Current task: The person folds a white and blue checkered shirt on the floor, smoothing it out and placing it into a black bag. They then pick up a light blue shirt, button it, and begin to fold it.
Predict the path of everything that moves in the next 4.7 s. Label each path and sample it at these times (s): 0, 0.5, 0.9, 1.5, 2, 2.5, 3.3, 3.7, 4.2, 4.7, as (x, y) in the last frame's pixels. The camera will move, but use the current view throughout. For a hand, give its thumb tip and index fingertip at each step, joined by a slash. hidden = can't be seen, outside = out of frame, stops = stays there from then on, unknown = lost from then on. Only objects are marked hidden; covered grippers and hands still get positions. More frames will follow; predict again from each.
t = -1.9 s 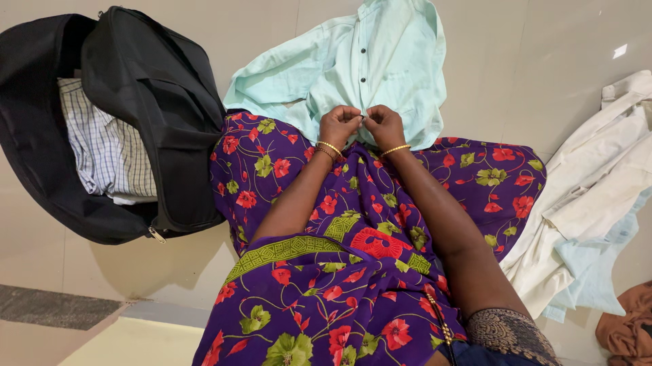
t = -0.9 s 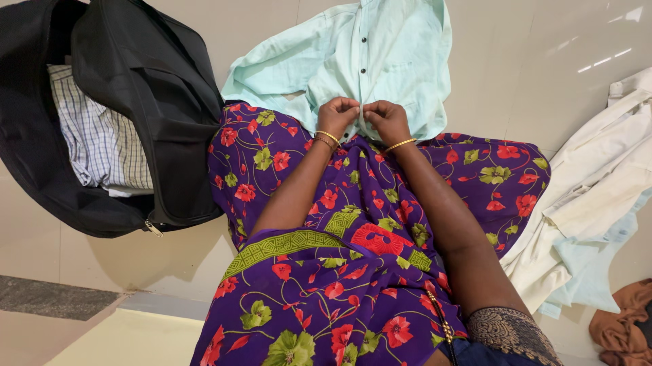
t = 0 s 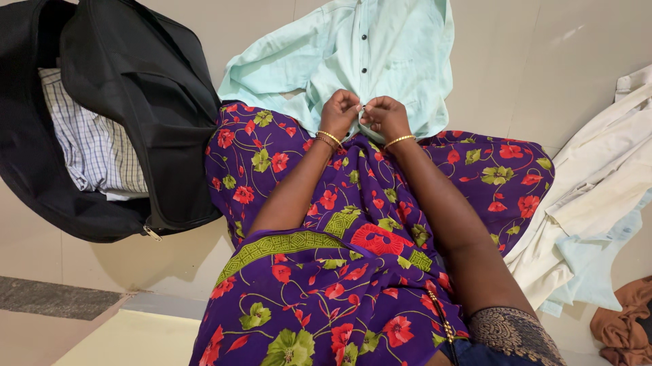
left hand: (360, 106)/(355, 101) (356, 106)/(351, 101) (361, 102)/(357, 97) (348, 105)/(347, 97) (351, 134)/(349, 130) (361, 134)/(360, 130) (358, 129)/(350, 128) (358, 129)/(348, 126) (360, 127)/(354, 118) (359, 124)/(357, 119)
right hand: (368, 107)/(369, 107) (363, 109)/(364, 108) (367, 106)/(369, 105) (380, 108)/(382, 105) (375, 131)/(378, 129) (367, 132)/(369, 131) (362, 132)/(367, 133) (365, 130)/(367, 129) stops

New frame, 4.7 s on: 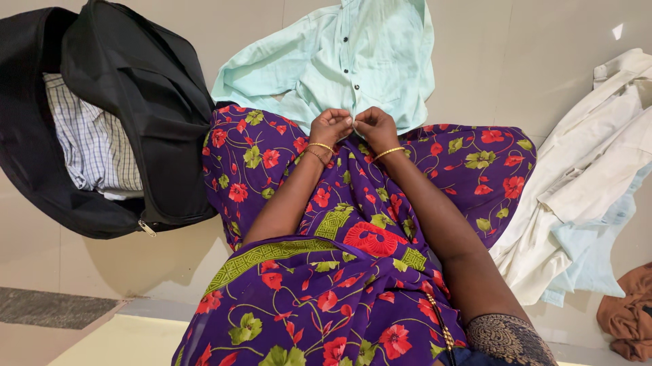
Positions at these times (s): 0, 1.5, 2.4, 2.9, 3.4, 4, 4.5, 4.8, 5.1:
left hand: (349, 118)/(347, 113) (352, 118)/(345, 109) (352, 116)/(346, 114) (353, 118)/(349, 101) (336, 61)/(333, 45) (338, 78)/(335, 64) (342, 108)/(342, 98) (342, 116)/(340, 112) (338, 120)/(332, 117)
right hand: (354, 122)/(358, 121) (354, 119)/(359, 114) (359, 115)/(358, 116) (357, 111)/(357, 116) (384, 106)/(387, 103) (388, 111)/(396, 102) (370, 119)/(379, 109) (378, 115)/(378, 113) (377, 125)/(382, 123)

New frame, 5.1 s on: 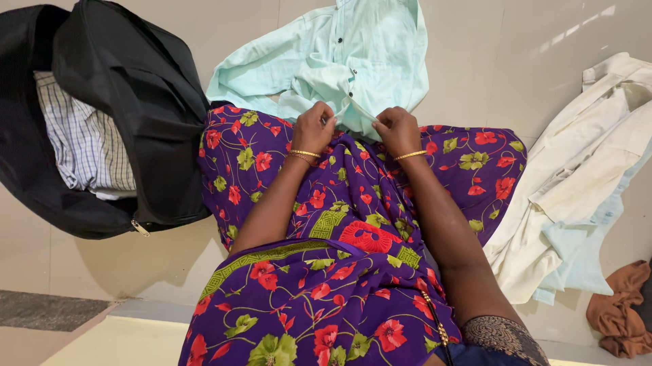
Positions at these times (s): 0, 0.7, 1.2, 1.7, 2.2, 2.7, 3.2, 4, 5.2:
left hand: (335, 119)/(329, 116) (348, 129)/(348, 127) (341, 132)/(340, 129) (348, 133)/(348, 129) (349, 134)/(348, 130) (348, 132)/(347, 128) (347, 121)/(343, 110) (338, 130)/(331, 80) (342, 131)/(332, 81)
right hand: (375, 124)/(379, 122) (351, 135)/(356, 134) (352, 133)/(357, 134) (353, 134)/(357, 134) (355, 136)/(356, 135) (352, 134)/(357, 133) (361, 119)/(359, 121) (378, 55)/(376, 55) (408, 109)/(407, 103)

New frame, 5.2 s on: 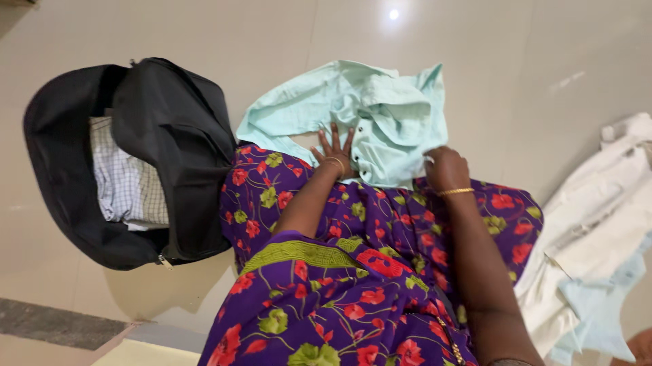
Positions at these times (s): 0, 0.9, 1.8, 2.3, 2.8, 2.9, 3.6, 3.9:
light blue button-up shirt: (359, 114) (371, 127) (366, 153) (367, 157) (366, 158) stops
left hand: (359, 175)/(351, 128) (351, 149)/(339, 118) (364, 168)/(362, 169) (353, 156)/(353, 158) (345, 156)/(350, 144) (344, 156)/(348, 141) (334, 170)/(334, 166) (339, 169)/(343, 164)
right hand: (425, 161)/(424, 154) (389, 150)/(387, 145) (404, 169)/(404, 169) (418, 172)/(414, 164) (416, 179)/(413, 176) (408, 185)/(407, 179) (435, 190)/(436, 186) (439, 192)/(436, 187)

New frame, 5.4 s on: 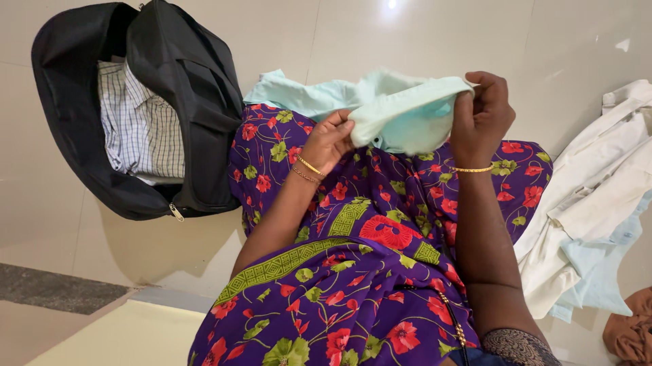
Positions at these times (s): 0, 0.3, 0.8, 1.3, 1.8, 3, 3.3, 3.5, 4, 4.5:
light blue button-up shirt: (377, 106) (377, 108) (392, 104) (375, 108) (358, 98) (335, 112) (337, 114) (342, 117) (350, 106) (352, 98)
left hand: (352, 125)/(358, 117) (367, 130)/(352, 107) (374, 91)/(381, 72) (336, 97)/(339, 84) (312, 85)/(311, 70) (282, 153)/(282, 145) (271, 166)/(276, 159) (276, 170)/(284, 163) (272, 134)/(277, 121) (283, 78)/(289, 63)
right hand: (467, 89)/(469, 79) (440, 99)/(440, 90) (414, 127)/(417, 119) (406, 140)/(414, 124) (405, 97)/(400, 86) (377, 157)/(368, 130) (368, 164)/(357, 148) (364, 168)/(347, 149) (399, 135)/(399, 124) (423, 92)/(424, 85)

